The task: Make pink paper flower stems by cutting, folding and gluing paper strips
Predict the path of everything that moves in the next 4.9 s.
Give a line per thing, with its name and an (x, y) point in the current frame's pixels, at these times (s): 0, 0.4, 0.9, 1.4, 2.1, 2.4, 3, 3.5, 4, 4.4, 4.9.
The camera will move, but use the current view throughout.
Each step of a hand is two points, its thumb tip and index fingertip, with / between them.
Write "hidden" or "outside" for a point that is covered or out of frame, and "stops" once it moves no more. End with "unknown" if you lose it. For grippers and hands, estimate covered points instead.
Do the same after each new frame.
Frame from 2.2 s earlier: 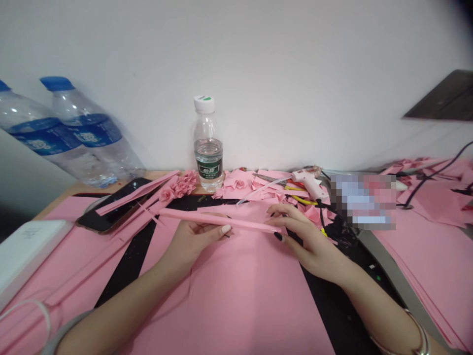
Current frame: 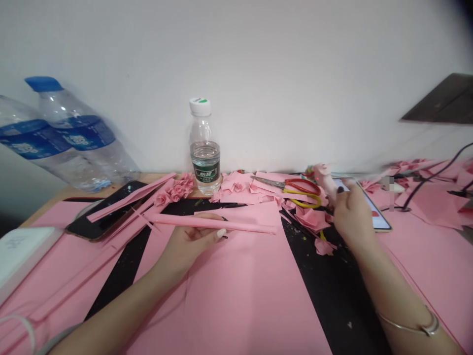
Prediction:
rolled pink paper stem: (213, 224) (212, 215) (213, 216) (217, 218) (216, 219) (215, 218) (212, 213) (210, 211) (205, 211) (205, 213) (218, 227)
hot glue gun: (325, 181) (320, 180) (307, 227) (302, 232) (303, 233) (304, 232) (304, 225) (304, 224) (307, 196) (298, 197) (297, 202)
left hand: (228, 229)/(224, 222) (217, 219)/(216, 216) (216, 219)/(217, 216) (217, 220)/(219, 216) (217, 218)/(218, 215) (216, 218)/(216, 216) (213, 214)/(209, 213) (213, 212)/(208, 212) (213, 216)/(211, 213) (214, 219)/(212, 215) (226, 230)/(224, 223)
right hand: (338, 187)/(336, 180) (320, 199)/(315, 201) (295, 243)/(305, 244) (295, 247)/(289, 239) (298, 246)/(296, 239) (296, 246)/(293, 237) (294, 238)/(285, 229) (294, 240)/(286, 228) (307, 209)/(299, 194) (312, 208)/(304, 185) (272, 245)/(267, 240)

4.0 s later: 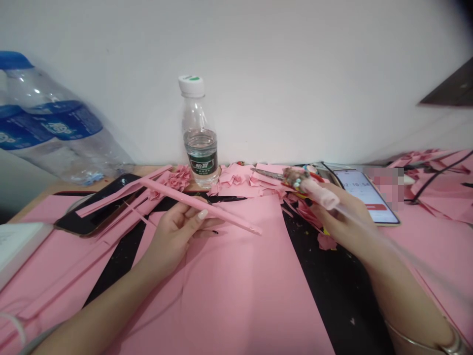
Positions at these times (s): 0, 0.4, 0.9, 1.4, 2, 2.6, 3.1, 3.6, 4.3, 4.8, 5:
rolled pink paper stem: (201, 205) (201, 208) (215, 222) (216, 224) (216, 224) (216, 220) (216, 219) (209, 213) (205, 211) (206, 212) (212, 218)
hot glue gun: (312, 188) (301, 190) (301, 194) stops
left hand: (210, 210)/(208, 207) (211, 214)/(209, 210) (224, 225)/(221, 218) (226, 229)/(222, 224) (226, 228)/(224, 221) (223, 226)/(218, 217) (220, 223)/(217, 216) (216, 217)/(211, 209) (212, 214)/(209, 209) (215, 216)/(211, 210) (220, 223)/(217, 216)
right hand: (311, 202)/(303, 187) (316, 201)/(308, 177) (274, 241)/(268, 237) (277, 239)/(271, 238) (278, 240)/(266, 236) (282, 240)/(269, 233) (284, 240)/(267, 230) (288, 239)/(267, 222) (294, 218)/(279, 220) (298, 215)/(298, 239) (278, 234)/(275, 227)

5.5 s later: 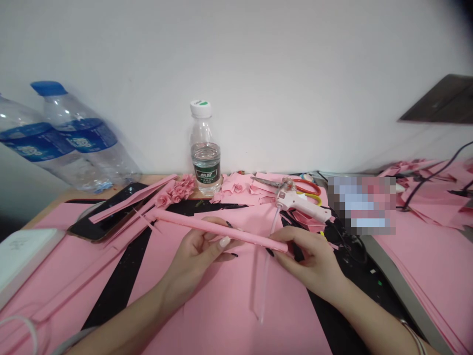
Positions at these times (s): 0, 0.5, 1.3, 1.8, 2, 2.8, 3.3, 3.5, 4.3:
rolled pink paper stem: (221, 230) (207, 244) (208, 246) (205, 252) (205, 252) (205, 249) (191, 236) stops
left hand: (231, 233)/(227, 229) (253, 266)/(242, 250) (255, 270)/(248, 260) (252, 266)/(252, 259) (250, 262)/(250, 257) (246, 255)/(243, 250) (230, 233)/(230, 233) (230, 232)/(230, 232) (234, 240)/(234, 241)
right hand: (274, 245)/(268, 244) (265, 262)/(259, 263) (264, 269)/(258, 273) (267, 269)/(261, 275) (269, 266)/(264, 271) (265, 266)/(260, 251) (289, 229)/(291, 236) (292, 223)/(281, 222) (307, 211)/(315, 235)

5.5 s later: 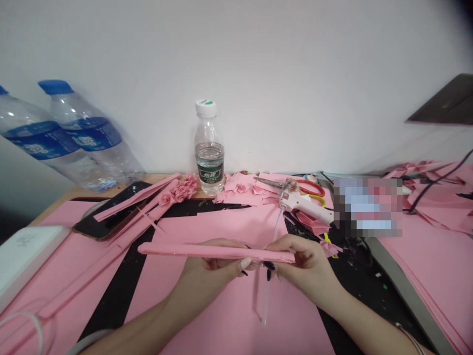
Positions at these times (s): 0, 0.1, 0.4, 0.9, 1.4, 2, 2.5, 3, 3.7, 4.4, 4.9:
rolled pink paper stem: (217, 251) (218, 250) (221, 253) (224, 253) (234, 248) (258, 226) (266, 222) (264, 238) (262, 241) (268, 240) (272, 238)
left hand: (252, 259)/(249, 252) (252, 258)/(250, 251) (254, 257)/(253, 251) (252, 258)/(252, 256) (248, 254)/(245, 252) (241, 243)/(237, 235) (231, 235)/(208, 207) (227, 237)/(229, 233) (232, 242)/(235, 242) (233, 246)/(241, 248) (231, 246)/(242, 247)
right hand: (266, 262)/(263, 256) (267, 261)/(265, 255) (266, 265)/(269, 251) (270, 263)/(275, 252) (279, 258)/(282, 245) (295, 233)/(298, 228) (301, 230)/(304, 223) (289, 245)/(291, 239) (287, 246)/(288, 241) (294, 242)/(297, 235) (301, 239)/(304, 233)

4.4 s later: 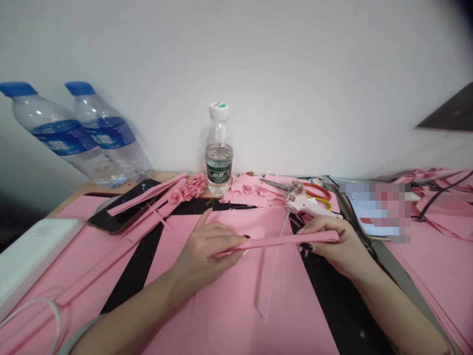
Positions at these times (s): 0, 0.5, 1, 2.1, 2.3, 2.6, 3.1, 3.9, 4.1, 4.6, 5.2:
rolled pink paper stem: (275, 241) (279, 239) (281, 238) (290, 233) (291, 232) (295, 229) (296, 229) (296, 229) (296, 229) (298, 225) (289, 231)
left hand: (240, 244)/(248, 247) (238, 244)/(249, 246) (238, 243)/(249, 244) (235, 240)/(244, 241) (235, 239)/(243, 241) (235, 237)/(243, 238) (234, 238)/(245, 237) (232, 239)/(246, 236) (232, 239)/(246, 236) (227, 237)/(244, 227) (231, 239)/(240, 232)
right hand: (301, 244)/(304, 237) (308, 240)/(311, 234) (313, 238)/(314, 229) (330, 234)/(331, 224) (332, 234)/(334, 223) (338, 230)/(337, 221) (340, 230)/(338, 220) (339, 229)/(339, 220) (339, 231)/(340, 220) (341, 227)/(343, 217) (324, 233)/(327, 224)

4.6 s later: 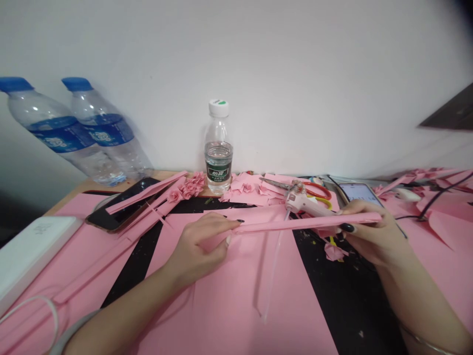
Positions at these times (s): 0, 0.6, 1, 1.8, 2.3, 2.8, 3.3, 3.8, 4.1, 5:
rolled pink paper stem: (298, 224) (289, 230) (288, 230) (290, 231) (290, 230) (289, 230) (283, 234) (280, 237) (278, 237) (274, 240)
left hand: (226, 236)/(244, 226) (230, 238)/(240, 231) (233, 237)/(242, 234) (232, 238)/(245, 234) (227, 240)/(245, 233) (229, 239)/(243, 233) (235, 239)/(243, 238) (237, 240)/(242, 240) (236, 240)/(243, 240) (238, 242)/(247, 244)
right hand: (341, 226)/(343, 217) (324, 232)/(327, 223) (321, 235)/(326, 225) (326, 233)/(328, 223) (325, 233)/(328, 223) (324, 234)/(327, 224) (311, 239)/(315, 232) (305, 243)/(309, 236) (304, 244)/(307, 238) (298, 247)/(302, 240)

